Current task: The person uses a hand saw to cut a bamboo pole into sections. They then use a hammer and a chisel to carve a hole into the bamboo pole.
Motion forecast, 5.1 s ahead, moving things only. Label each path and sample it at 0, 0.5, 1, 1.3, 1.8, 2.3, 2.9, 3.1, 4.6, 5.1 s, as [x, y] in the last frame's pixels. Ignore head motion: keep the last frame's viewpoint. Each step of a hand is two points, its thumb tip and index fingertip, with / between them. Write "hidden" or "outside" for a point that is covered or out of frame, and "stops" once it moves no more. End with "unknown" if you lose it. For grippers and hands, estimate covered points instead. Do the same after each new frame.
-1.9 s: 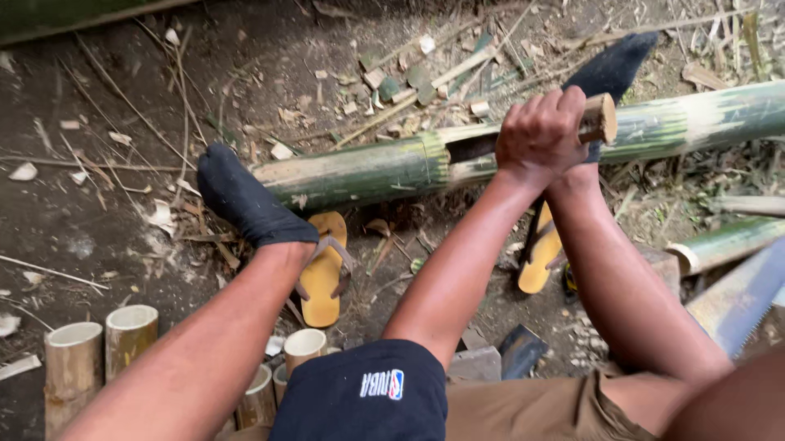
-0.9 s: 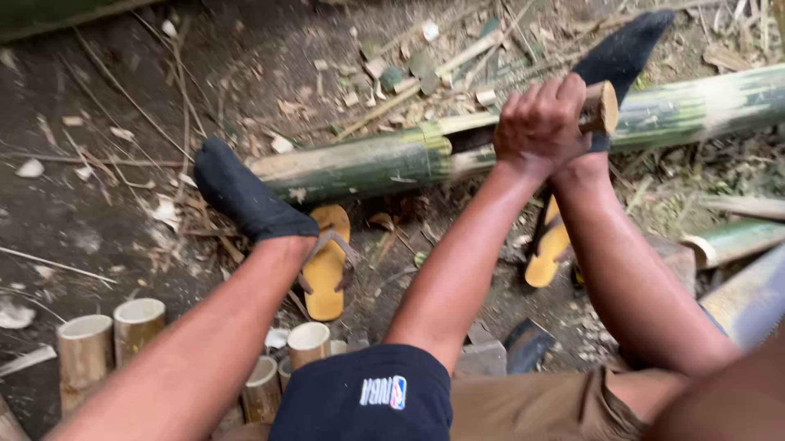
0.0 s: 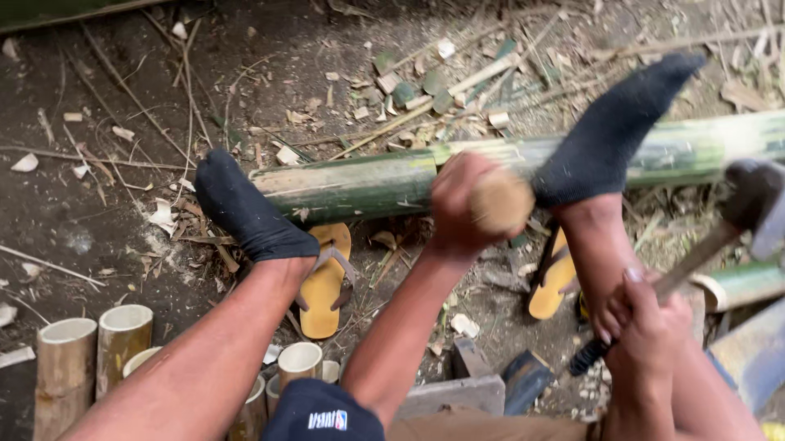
wooden-handled chisel: [482, 192] [521, 156] [545, 158] [543, 105] [514, 149] [513, 134] [511, 140] [512, 142] [511, 138] [498, 130]
claw hammer: [687, 263] [639, 253] [645, 259] [667, 265] [710, 291] [753, 316] hidden hidden [622, 200] [593, 181]
left hand: [502, 184]/[473, 160] [576, 143]/[548, 129] [605, 134]/[587, 128] [596, 78]/[564, 60] [590, 136]/[552, 106] [566, 114]/[542, 99] [557, 110]/[536, 102] [553, 110]/[537, 108] [584, 133]/[553, 108] [561, 123]/[533, 102]
right hand: [631, 273]/[636, 293] [596, 261]/[603, 285] [606, 265]/[613, 286] [626, 264]/[632, 297] [552, 144]/[565, 160] [539, 130]/[549, 132] [525, 125]/[539, 108] [544, 152]/[557, 143] [669, 214]/[666, 226] [569, 190]/[570, 190]

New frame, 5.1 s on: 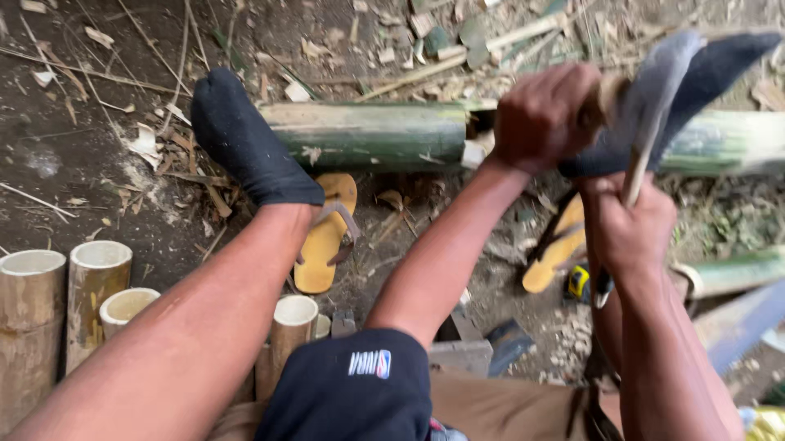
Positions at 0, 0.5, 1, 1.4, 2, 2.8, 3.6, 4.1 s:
wooden-handled chisel: [552, 110] [533, 119] [566, 78] [604, 188] [611, 193] hidden hidden [540, 111]
claw hammer: [635, 178] [617, 194] [598, 287] [637, 285] [646, 282] [650, 281] [674, 276] [713, 260]
left hand: [627, 112]/[597, 84] [587, 101]/[568, 78] [630, 102]/[625, 44] [680, 190]/[661, 177] [687, 201]/[690, 179] unknown
right hand: [609, 184]/[607, 184] [586, 202]/[586, 209] [564, 293]/[573, 307] [589, 290]/[601, 320] [595, 289]/[605, 319] [605, 284]/[616, 312] [637, 273]/[637, 293] [674, 262]/[668, 280]

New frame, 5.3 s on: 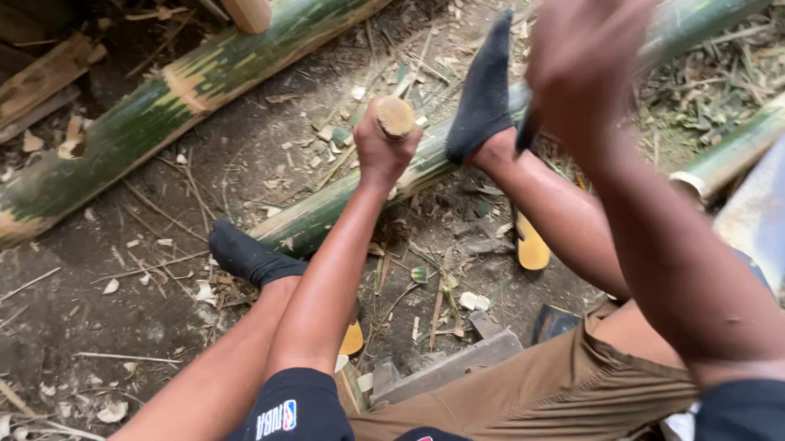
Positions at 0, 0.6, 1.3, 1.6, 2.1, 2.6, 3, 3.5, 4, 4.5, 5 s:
wooden-handled chisel: [394, 129] [389, 144] [354, 148] [340, 119] [360, 134] [356, 140] [360, 138] [383, 161] [385, 164] [387, 168] [358, 138]
claw hammer: [552, 74] [447, 148] [484, 230] [489, 230] [494, 225] [494, 209] [492, 157] [450, 115] [451, 128] [473, 164] [498, 213]
left hand: [416, 128]/[400, 115] [419, 127]/[403, 114] [366, 134]/[366, 131] [359, 116]/[344, 102] [372, 120]/[370, 118] [369, 123]/[369, 125] [371, 121]/[371, 124] [400, 156]/[387, 141] [403, 161]/[396, 151] [404, 156]/[394, 135] [372, 134]/[368, 124]
right hand: [501, 121]/[510, 116] [473, 171]/[475, 172] [468, 242]/[479, 256] [471, 242]/[487, 254] [476, 239]/[491, 251] [480, 227]/[492, 241] [480, 186]/[485, 192] [476, 151]/[488, 163] [487, 168]/[489, 175] [496, 199]/[502, 196] [477, 219]/[492, 238]

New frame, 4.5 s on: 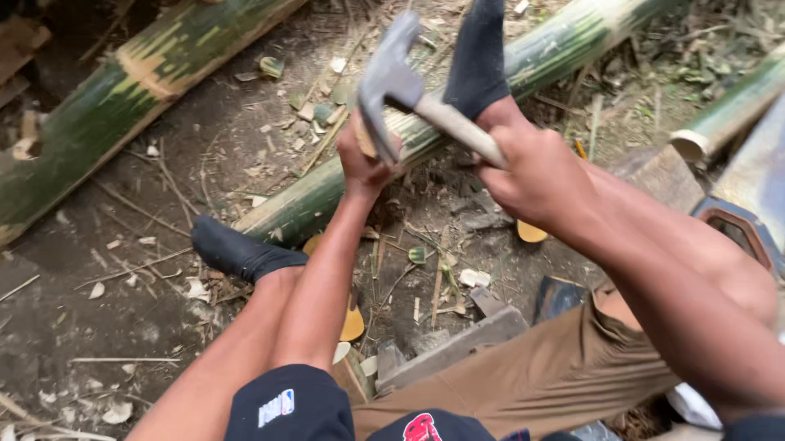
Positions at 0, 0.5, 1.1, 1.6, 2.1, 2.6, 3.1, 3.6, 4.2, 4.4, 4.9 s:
wooden-handled chisel: [370, 141] [334, 112] [367, 122] [365, 158] [385, 156] [378, 165] [382, 164] [341, 182] [313, 174] [249, 158] [208, 199]
claw hammer: [466, 132] [494, 185] [496, 163] [451, 148] [449, 158] [451, 178] [461, 241] [462, 226] [450, 232] [446, 233] [434, 245]
left hand: [388, 126]/[376, 103] [349, 105]/[344, 94] [391, 122]/[385, 111] [344, 114]/[388, 122] [408, 167]/[400, 143] [402, 144]/[395, 127] [409, 176]/[394, 138] [360, 176]/[351, 172] [312, 148]/[303, 144] [260, 124]/[244, 118] [213, 182]/[196, 177]
right hand: [492, 170]/[499, 166] [473, 193]/[489, 211] [477, 186]/[491, 203] [456, 180]/[471, 194] [454, 188]/[453, 187] [457, 202]/[464, 204] [448, 254]/[459, 265] [445, 237]/[461, 248] [430, 239]/[444, 248] [427, 238]/[443, 247] [419, 256]/[432, 264]

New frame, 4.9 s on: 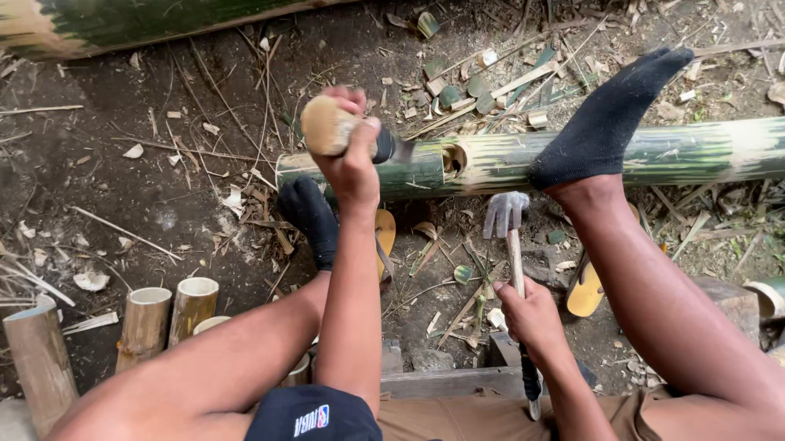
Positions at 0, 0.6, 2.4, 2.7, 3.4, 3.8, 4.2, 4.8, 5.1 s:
wooden-handled chisel: [353, 135] [350, 149] [347, 173] [357, 152] [369, 151] [366, 158] [456, 109] [367, 116] [370, 137]
claw hammer: [518, 284] [513, 281] [322, 177] [343, 174] [393, 166] [398, 151] [561, 239] [536, 276] [541, 279]
left hand: [368, 121]/[355, 107] [342, 124]/[333, 125] [352, 136]/[351, 132] [355, 131]/[353, 131] [364, 135]/[358, 136] [371, 137]/[365, 134] [471, 106]/[472, 92] [368, 96]/[357, 90] [368, 113]/[357, 112]
right hand: [496, 286]/[506, 300] [492, 283]/[501, 297] [320, 169]/[351, 174] [247, 90]/[254, 76] [358, 174]/[395, 189] [393, 161]/[404, 163] [535, 257]/[538, 265] [515, 283]/[523, 298] [516, 282]/[530, 300]

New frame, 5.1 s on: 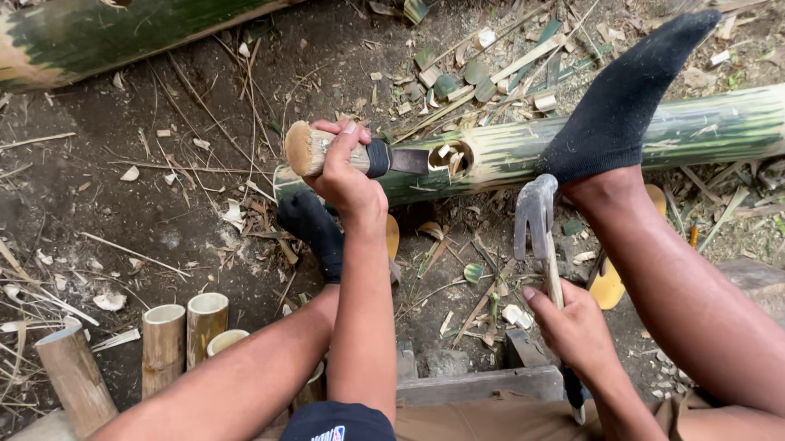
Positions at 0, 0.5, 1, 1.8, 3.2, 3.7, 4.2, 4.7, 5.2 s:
wooden-handled chisel: [353, 154] [351, 170] [355, 183] [370, 160] [426, 131] [431, 83] [431, 84] [424, 127] [411, 135]
claw hammer: [554, 288] [552, 290] [548, 292] [309, 192] [505, 238] [572, 271] [582, 250] [498, 142] [472, 141]
left hand: [348, 128]/[335, 129] [351, 144]/[333, 141] [349, 156]/[343, 160] [375, 139]/[365, 132] [448, 111]/[435, 100] [462, 48]/[446, 59] [459, 43]/[445, 55] [445, 92]/[431, 79] [433, 94]/[426, 104]
right hand: [528, 292]/[544, 312] [524, 296]/[537, 315] [521, 294]/[530, 305] [355, 234]/[382, 223] [515, 258]/[525, 253] [545, 282]/[554, 300] [550, 261]/[555, 277] [520, 167]/[539, 187] [499, 151]/[512, 159]

